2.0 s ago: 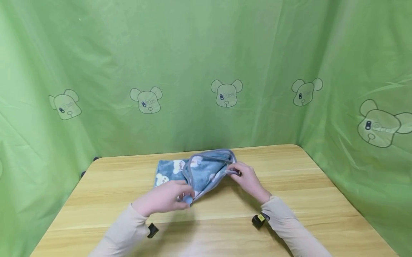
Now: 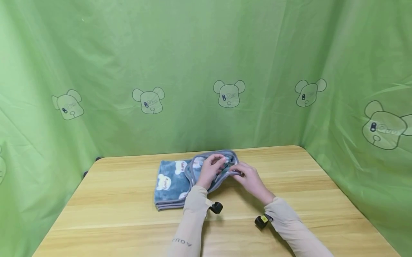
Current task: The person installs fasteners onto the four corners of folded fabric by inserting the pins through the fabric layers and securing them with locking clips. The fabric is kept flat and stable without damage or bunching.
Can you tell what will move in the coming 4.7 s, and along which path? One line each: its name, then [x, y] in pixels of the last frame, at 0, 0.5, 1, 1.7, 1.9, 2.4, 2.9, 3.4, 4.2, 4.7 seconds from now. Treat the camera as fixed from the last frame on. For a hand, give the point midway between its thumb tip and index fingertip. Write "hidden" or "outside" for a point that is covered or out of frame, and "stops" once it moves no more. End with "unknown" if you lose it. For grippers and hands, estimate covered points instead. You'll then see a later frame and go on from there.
small light blue fastener: [225, 160] [227, 162] [228, 163] [228, 164] [229, 164] [229, 167] [228, 167] [230, 169] [235, 189] [236, 191]
left hand: [235, 157] [236, 159] [237, 161] [237, 161] [237, 162] [238, 164] [236, 160] [207, 147] [169, 155] [171, 163]
right hand: [239, 171] [239, 171] [240, 171] [240, 172] [240, 172] [242, 172] [241, 171] [242, 173] [249, 192] [250, 194]

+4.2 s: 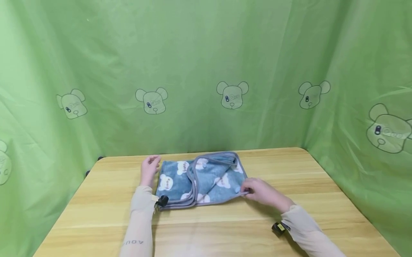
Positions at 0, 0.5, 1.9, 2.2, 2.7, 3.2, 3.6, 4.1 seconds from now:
left hand: [171, 155] [173, 163] [176, 167] stops
right hand: [252, 194] [253, 196] [207, 160] [207, 161] [209, 164] [219, 162] [245, 184] unknown

